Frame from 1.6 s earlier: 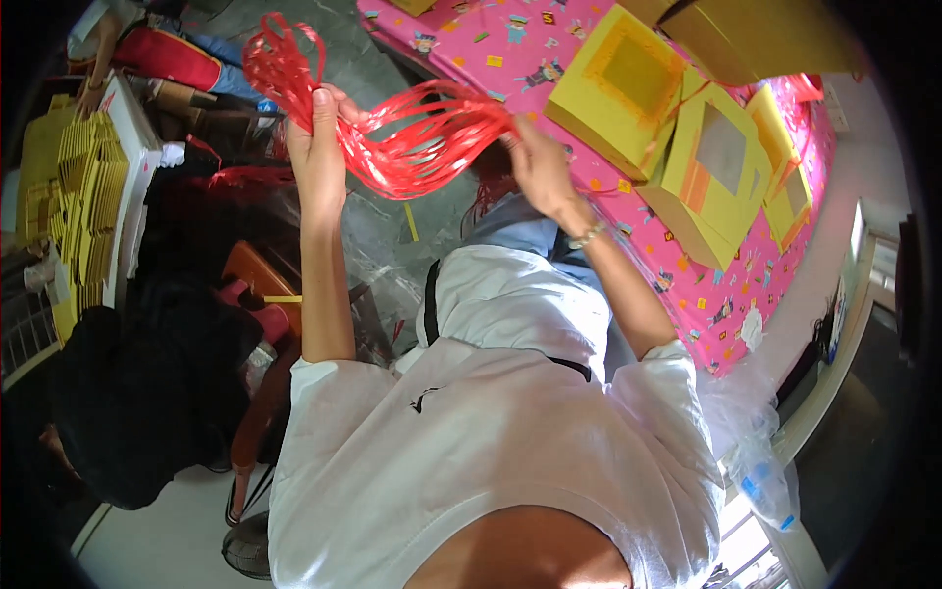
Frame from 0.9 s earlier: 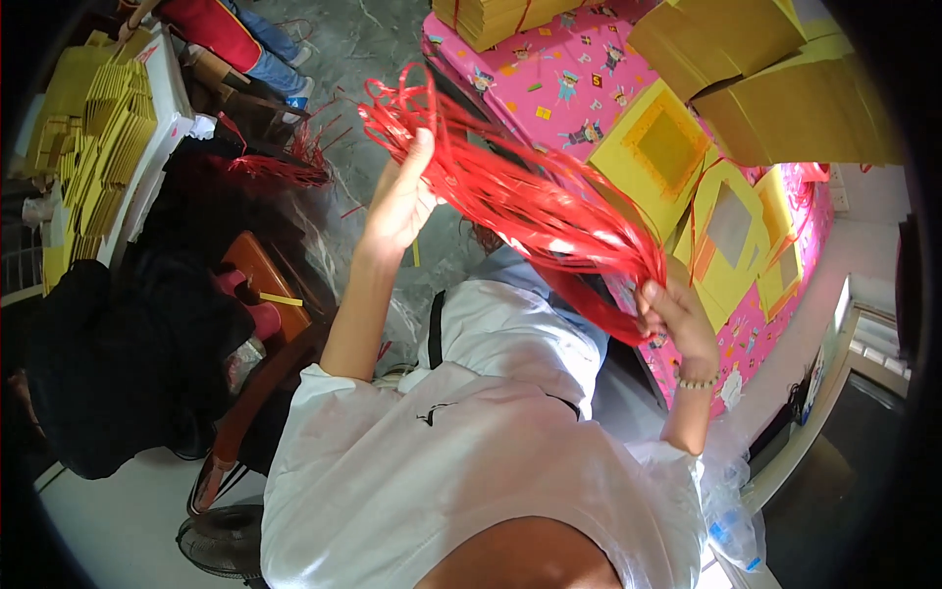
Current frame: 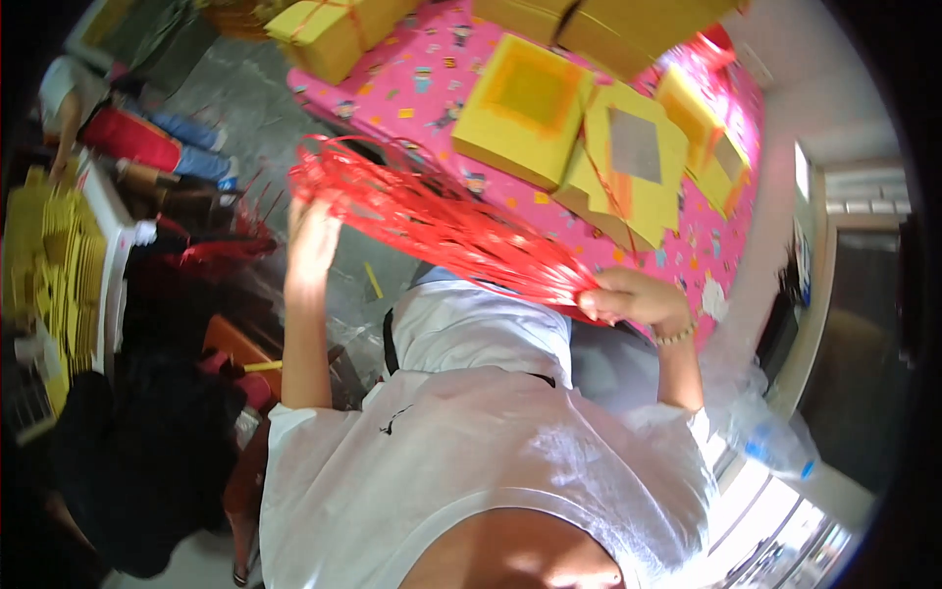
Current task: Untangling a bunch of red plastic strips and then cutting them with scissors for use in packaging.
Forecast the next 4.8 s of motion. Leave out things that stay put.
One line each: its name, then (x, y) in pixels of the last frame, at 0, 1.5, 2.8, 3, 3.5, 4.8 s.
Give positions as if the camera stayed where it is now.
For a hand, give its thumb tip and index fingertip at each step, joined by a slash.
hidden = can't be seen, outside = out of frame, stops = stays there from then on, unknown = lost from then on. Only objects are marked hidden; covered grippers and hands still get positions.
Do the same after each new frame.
bunch of red plastic strips: (442, 233) (431, 257) (440, 233) (463, 223) (501, 247) (535, 275)
left hand: (329, 191)/(323, 175) (354, 257)/(374, 234) (301, 243)/(331, 207) (293, 245)/(322, 212) (501, 307)/(538, 198) (460, 314)/(497, 210)
right hand: (582, 293)/(599, 312) (503, 285)/(524, 284) (553, 257)/(561, 242) (597, 249)/(600, 229) (542, 279)/(554, 261) (579, 284)/(587, 268)

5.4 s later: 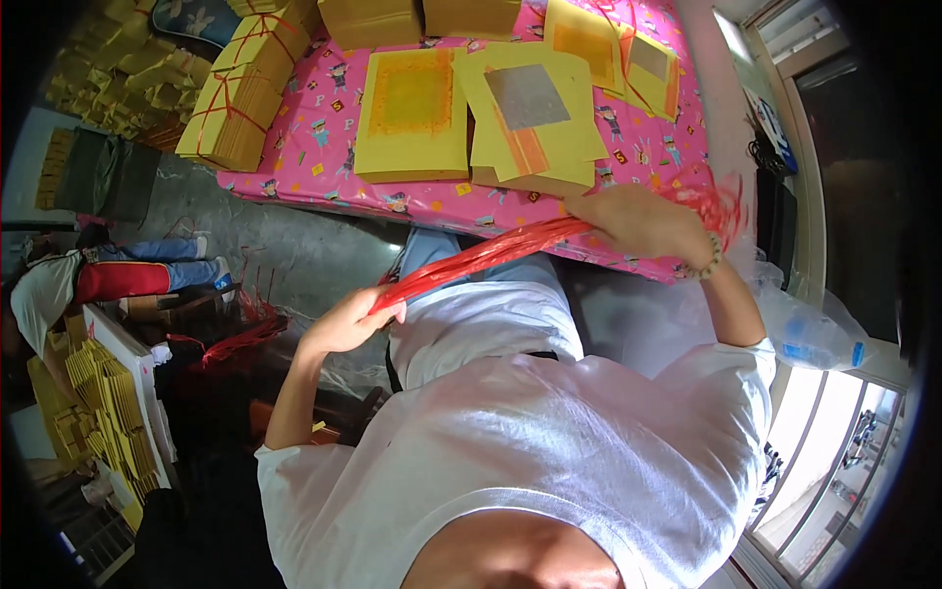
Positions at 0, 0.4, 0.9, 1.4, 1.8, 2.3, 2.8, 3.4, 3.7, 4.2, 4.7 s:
bunch of red plastic strips: (508, 247) (562, 226) (493, 240) (510, 203) (508, 139) (393, 163) (209, 389) (256, 224) (221, 238) (105, 226) (59, 214)
left hand: (403, 309)/(401, 312) (499, 284)/(493, 256) (461, 286)/(459, 266) (486, 232)/(494, 232) (495, 189)/(504, 165) (466, 199)/(478, 216) (47, 430)/(57, 432) (257, 231)/(261, 217) (219, 247)/(211, 224) (121, 207)/(140, 221) unknown
right hand: (591, 232)/(572, 213) (523, 252)/(516, 242) (563, 218)/(550, 197) (573, 210)/(573, 173) (558, 101)/(530, 87) (525, 147)/(478, 97) (433, 357)/(419, 338) (430, 217)/(415, 212) (444, 179)/(432, 181) (394, 125)/(374, 116) (233, 266)/(221, 243)

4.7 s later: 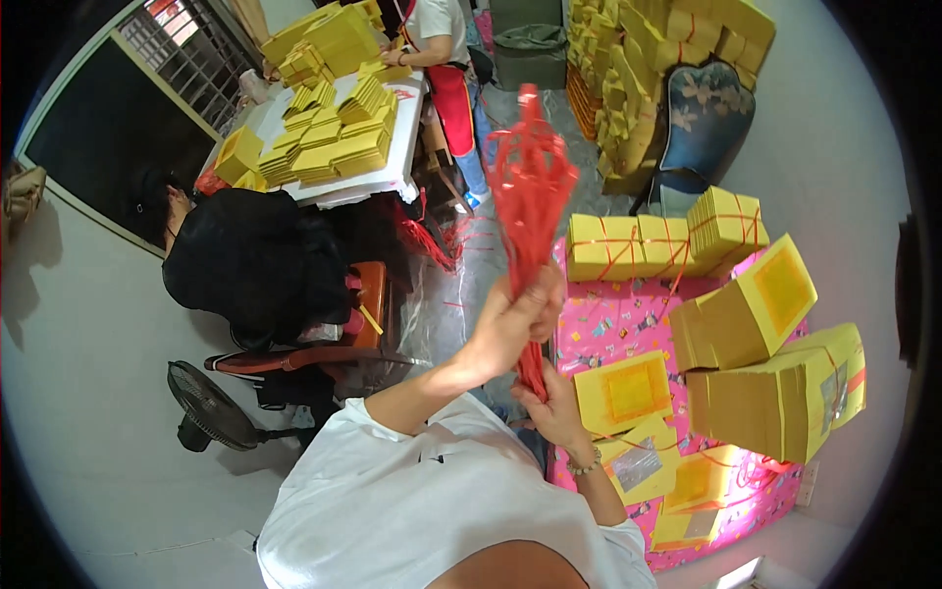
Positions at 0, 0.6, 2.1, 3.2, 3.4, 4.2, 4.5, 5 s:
bunch of red plastic strips: (527, 250) (313, 246) (329, 119) (333, 98) (323, 91) (333, 107) (335, 110) (341, 110)
teal-handled scissors: hidden hidden hidden (355, 77) (355, 77) (369, 114) stops
left hand: (551, 272)/(550, 304) (279, 210)/(290, 226) (333, 96)/(341, 102) (338, 82)/(351, 83) (331, 87)/(342, 87) (343, 100)/(354, 101) (347, 102)/(357, 103) (353, 101)/(364, 102)
right hand: (515, 388)/(525, 371) (436, 356)/(436, 354) (373, 148)/(375, 163) (378, 98)/(372, 105) (376, 70)/(374, 77) (377, 110)/(379, 109) (376, 117)/(380, 112) (381, 110)/(385, 109)

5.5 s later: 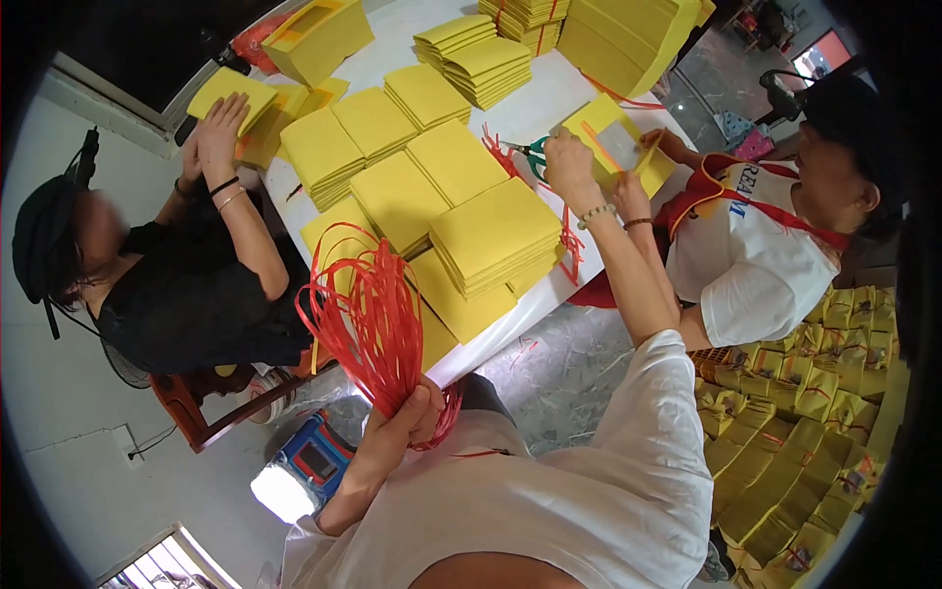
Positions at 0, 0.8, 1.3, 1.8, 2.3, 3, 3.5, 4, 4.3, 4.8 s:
bunch of red plastic strips: (389, 371) (388, 440) outside outside outside outside outside outside outside outside
teal-handled scissors: (536, 153) (509, 529) (423, 573) outside outside outside outside outside stops
left hand: (426, 386)/(429, 412) (417, 468)/(415, 481) outside outside outside outside outside outside outside outside
right hand: (550, 167)/(555, 152) (474, 512)/(488, 495) (395, 574)/(413, 564) outside outside outside outside outside outside outside

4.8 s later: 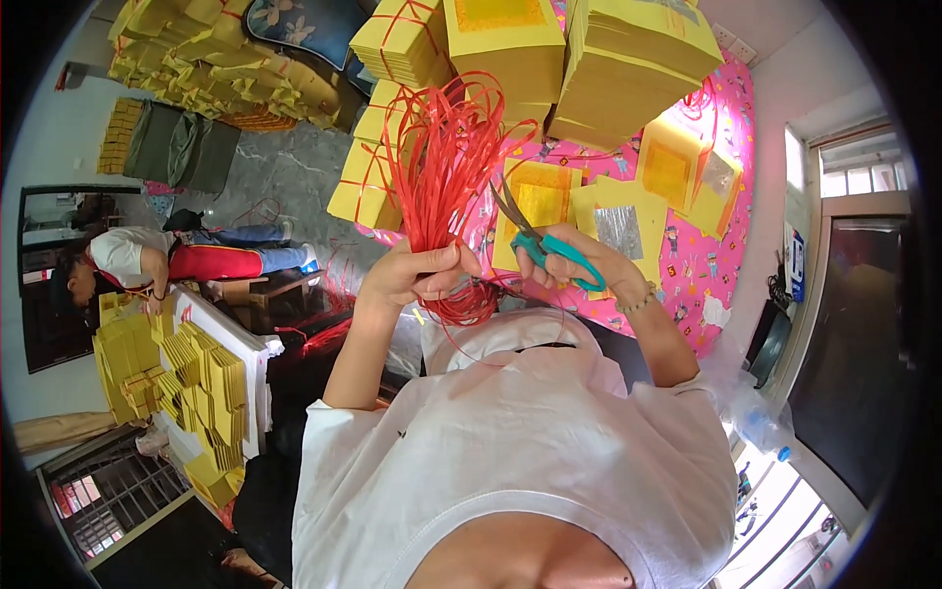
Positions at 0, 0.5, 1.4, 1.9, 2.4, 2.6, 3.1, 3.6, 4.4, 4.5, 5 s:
bunch of red plastic strips: (439, 214) (450, 220) (448, 213) (453, 212) (454, 214) (454, 214) (459, 216) (465, 214) (475, 212) (475, 212) (487, 211)
teal-handled scissors: (536, 241) (545, 227) (549, 210) (554, 204) (557, 208) (557, 217) (563, 206) (559, 204) (593, 189) (596, 191) (609, 211)
left hand: (449, 248)/(473, 269) (462, 257)/(482, 281) (446, 250)/(467, 277) (457, 252)/(476, 277) (456, 252)/(475, 276) (457, 252)/(476, 276) (464, 255)/(481, 280) (469, 251)/(486, 278) (481, 255)/(489, 281) (482, 255)/(490, 281) (501, 262)/(508, 267)
right hand: (547, 264)/(534, 277) (562, 250)/(536, 263) (587, 222)/(527, 255) (597, 217)/(536, 255) (598, 222)/(543, 261) (594, 229)/(544, 270) (603, 217)/(549, 261) (598, 217)/(542, 252) (629, 194)/(580, 241) (632, 195)/(582, 242) (648, 202)/(592, 271)

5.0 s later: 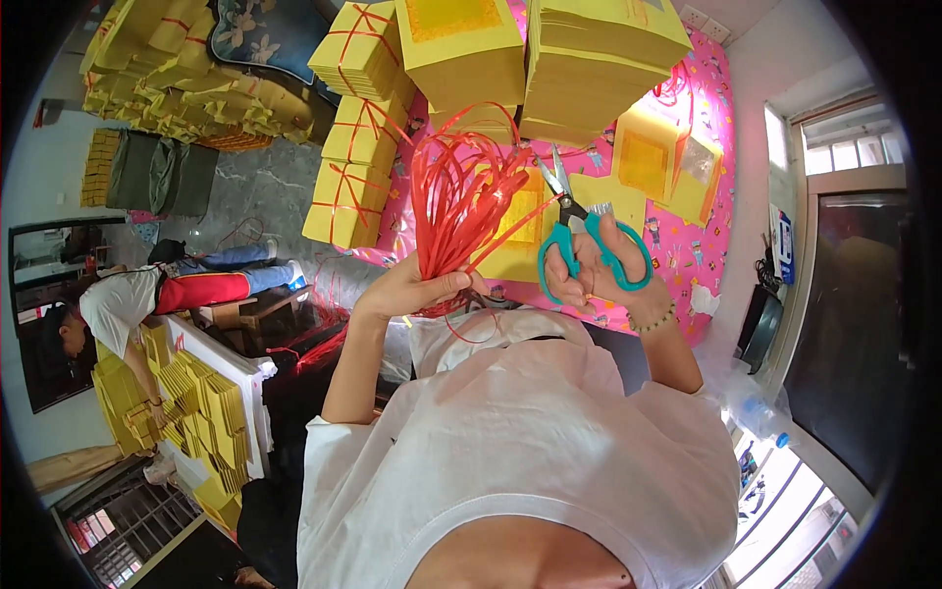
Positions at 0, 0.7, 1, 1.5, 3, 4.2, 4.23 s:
bunch of red plastic strips: (453, 228) (461, 235) (458, 235) (456, 234) (475, 240) (486, 247) (483, 247)
left hand: (471, 279)/(480, 283) (474, 286)/(484, 285) (471, 287)/(480, 287) (466, 285)/(475, 287) (476, 291)/(483, 287) stops
right hand: (617, 209)/(564, 282) (600, 195)/(557, 262) (616, 206)/(577, 266) (609, 214)/(569, 287) (600, 198)/(577, 268) (614, 214)/(586, 287) (613, 215)/(588, 287)

